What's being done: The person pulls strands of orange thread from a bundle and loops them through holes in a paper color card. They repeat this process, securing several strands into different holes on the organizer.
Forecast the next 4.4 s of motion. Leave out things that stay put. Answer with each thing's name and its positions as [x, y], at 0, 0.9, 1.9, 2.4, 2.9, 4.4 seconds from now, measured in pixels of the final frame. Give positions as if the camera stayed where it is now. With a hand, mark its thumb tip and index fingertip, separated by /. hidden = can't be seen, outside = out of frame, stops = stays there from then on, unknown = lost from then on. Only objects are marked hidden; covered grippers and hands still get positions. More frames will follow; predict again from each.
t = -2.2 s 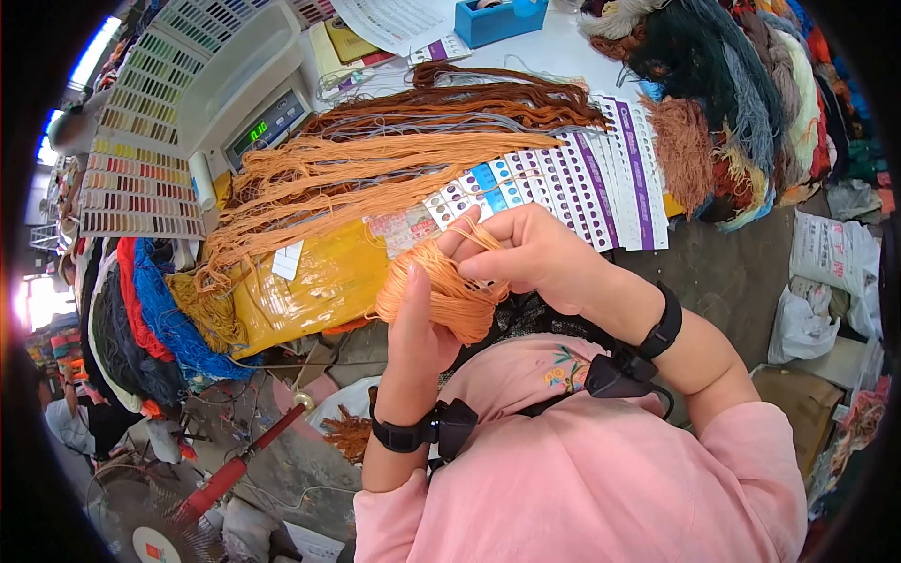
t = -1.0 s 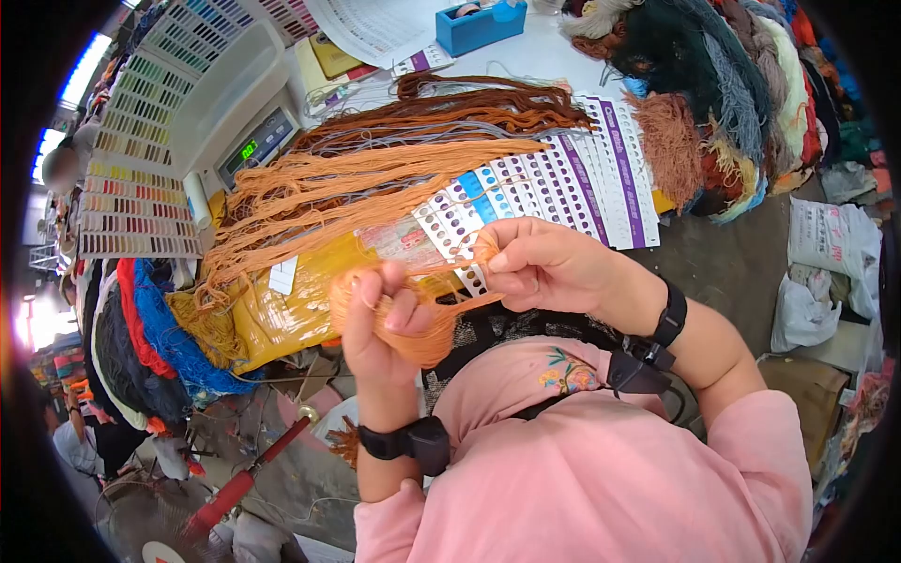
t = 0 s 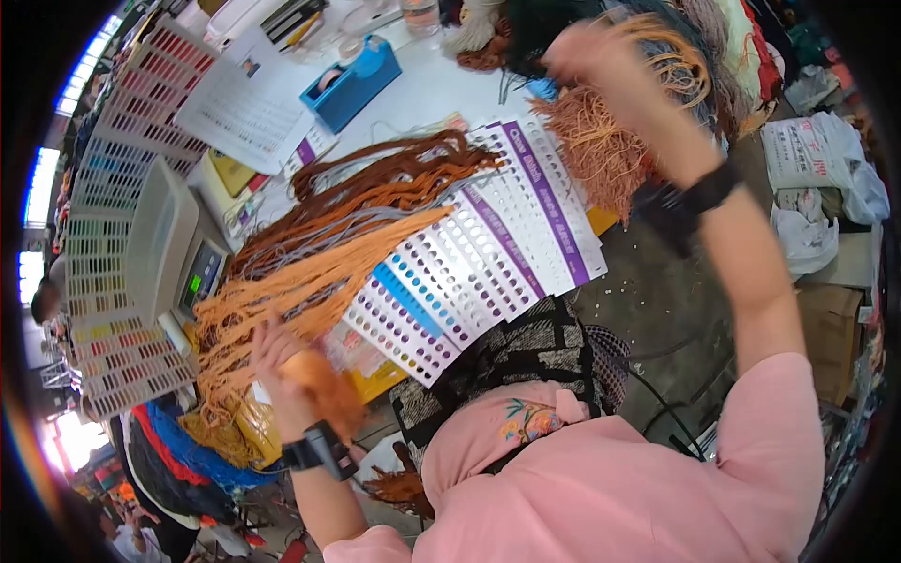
large orange thread bundle: [324, 387] [440, 230] [444, 234] [436, 250] [398, 293] [424, 223]
small bunch of orange strands: [662, 70] [586, 134] [579, 142] [588, 141] [510, 180] [333, 259]
left hand: [257, 324]/[270, 307] [471, 197]/[474, 198] [476, 194]/[480, 195] [433, 189]/[444, 184] [372, 208]/[378, 219] [462, 198]/[464, 204]
right hand: [560, 60]/[553, 59] [484, 210]/[481, 176] [497, 210]/[487, 183] [495, 201]/[488, 182] [480, 213]/[478, 184] [477, 193]/[480, 177]

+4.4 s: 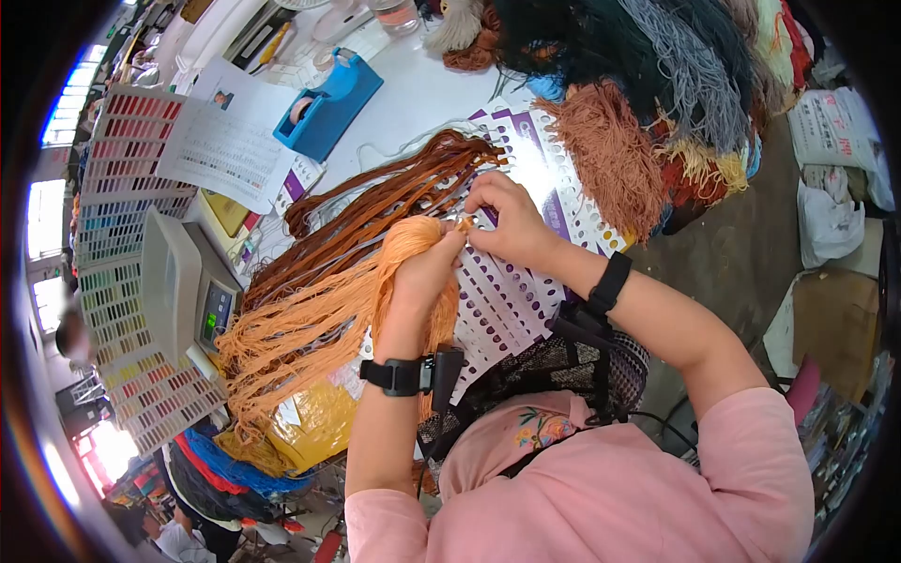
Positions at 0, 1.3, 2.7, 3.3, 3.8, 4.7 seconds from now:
large orange thread bundle: [420, 267] [315, 450] [352, 481] [357, 478] stops
small bunch of orange strands: [338, 296] [319, 293] stops
left hand: [459, 236]/[461, 242] [251, 419]/[262, 397] [350, 472]/[355, 441] [352, 466]/[363, 445] [342, 476]/[358, 450] [350, 468]/[357, 450]
right hand: [475, 228]/[476, 210] [465, 244]/[468, 219] [366, 471]/[369, 473] [380, 475]/[383, 476] [366, 473]/[370, 475] [370, 476]/[377, 478]

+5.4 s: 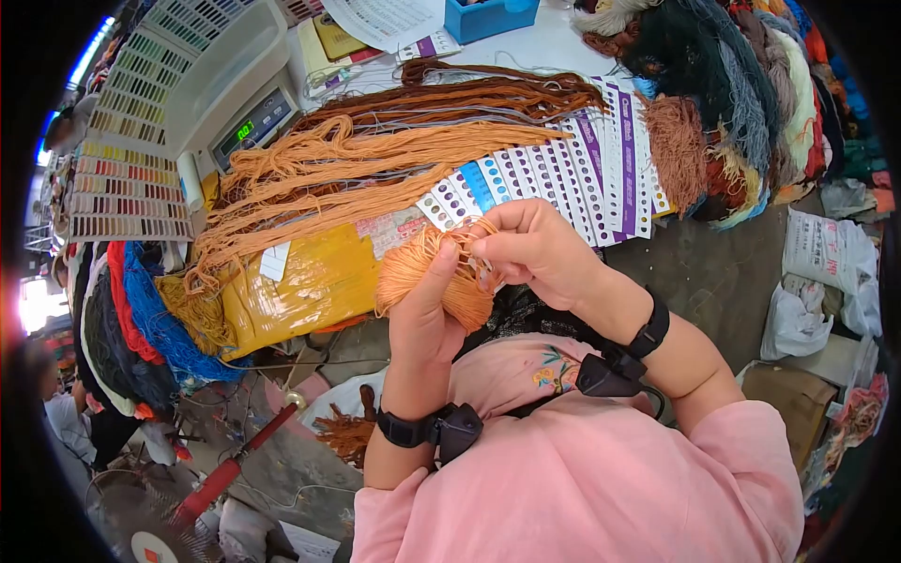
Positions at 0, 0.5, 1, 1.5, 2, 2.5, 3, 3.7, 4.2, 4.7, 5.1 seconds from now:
large orange thread bundle: [434, 281] [440, 285] [435, 290] [429, 288] [374, 322] [562, 141] [557, 136] [550, 138] [561, 145] [579, 133] [487, 163]
small bunch of orange strands: [476, 234] [474, 227] [476, 237] [493, 276] [712, 168] [726, 143] [710, 161] [692, 164] [683, 171] [683, 181] [477, 153]
left hand: [445, 248]/[460, 226] [403, 245]/[460, 222] [432, 256]/[462, 232] [434, 258]/[445, 259] [209, 369]/[204, 359] [581, 93]/[584, 93] [600, 126]/[606, 133] [593, 127]/[594, 131] [572, 113]/[574, 116] [605, 118]/[606, 119] [443, 78]/[446, 91]
right hand: [479, 247]/[475, 253] [494, 245]/[497, 256] [482, 261]/[481, 271] [585, 281]/[581, 280] [846, 147]/[846, 145] [624, 116]/[623, 117] [612, 121]/[622, 119] [603, 151]/[608, 116] [613, 142]/[613, 122] [617, 136]/[613, 125] [599, 142]/[604, 122]

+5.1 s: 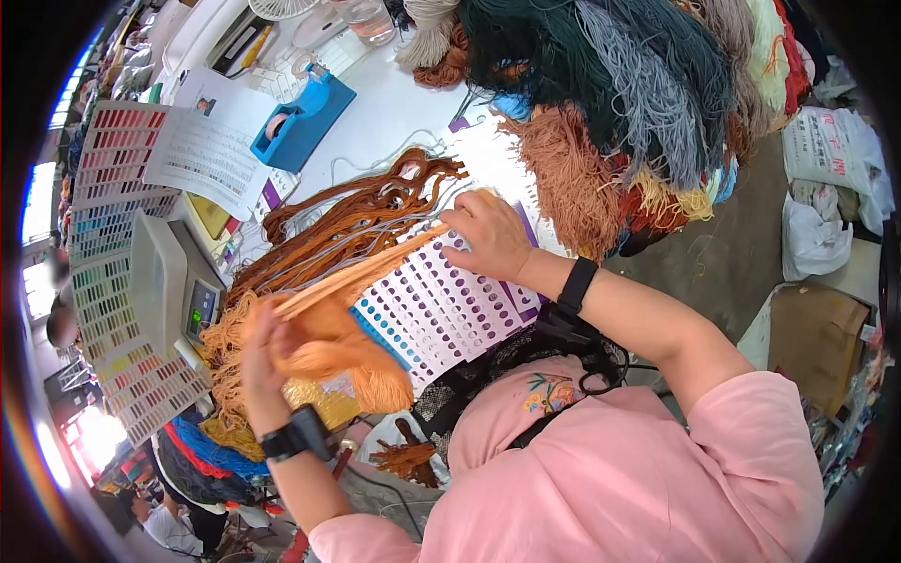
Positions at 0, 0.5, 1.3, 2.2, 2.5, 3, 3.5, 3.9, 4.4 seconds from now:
large orange thread bundle: [338, 352] [305, 421] [324, 459] [330, 453] [336, 461] [337, 460] [336, 463] [338, 464] [331, 451]
small bunch of orange strands: [366, 267] [299, 273] stops
left hand: [266, 303]/[277, 304] [263, 392]/[278, 373] [298, 448]/[324, 421] [321, 445]/[317, 419] [307, 451]/[325, 420] [312, 453]/[327, 414] [301, 454]/[325, 426] [303, 454]/[330, 424] [337, 445]/[324, 420]
right hand: [452, 247]/[450, 218] [449, 253]/[443, 224] [344, 444]/[346, 448] [338, 455]/[341, 457] [334, 445]/[348, 455] [334, 448]/[342, 454] [344, 442]/[344, 445] [347, 456]/[345, 456] [345, 450]/[345, 452]

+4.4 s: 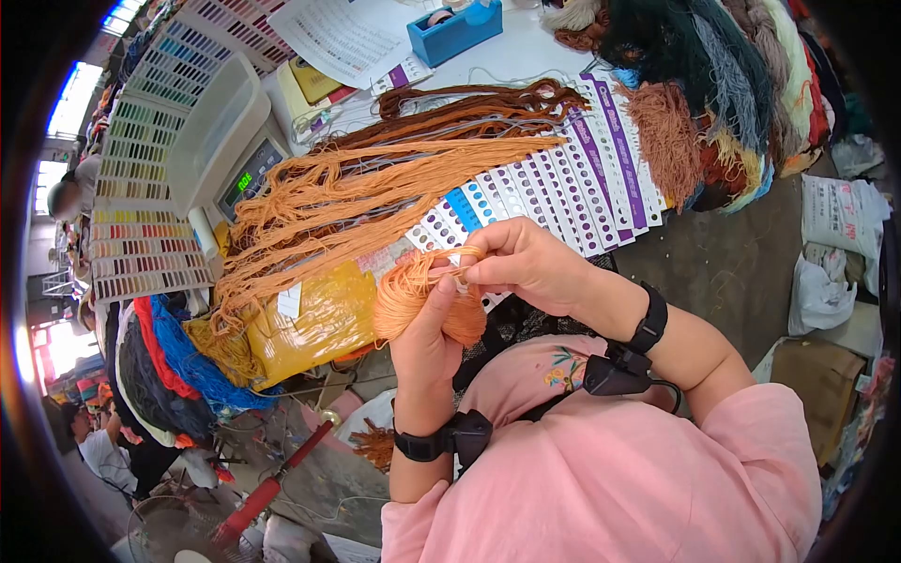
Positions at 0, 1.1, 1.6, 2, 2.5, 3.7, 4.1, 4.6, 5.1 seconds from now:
large orange thread bundle: [422, 298] [366, 344] [543, 158] [565, 155] [561, 156] [532, 188] [353, 261] [496, 244] [446, 268]
small bunch of orange strands: [459, 256] [721, 126] [702, 112] [697, 120] [691, 126] [601, 147] [397, 155] [411, 148] [411, 148]
left hand: [442, 282]/[429, 254] [254, 405]/[252, 395] [558, 107]/[565, 109] [600, 134]/[600, 142] [592, 135]/[594, 140] [533, 119]/[534, 128] [252, 154]/[258, 149] [470, 191]/[508, 177] [412, 232]/[464, 202]
right hand: [468, 273]/[466, 277] [827, 78]/[823, 73] [610, 110]/[609, 109] [606, 117]/[612, 115] [604, 150]/[605, 124] [591, 152]/[593, 128] [586, 150]/[591, 128] [525, 191]/[523, 205] [495, 230]/[492, 240]

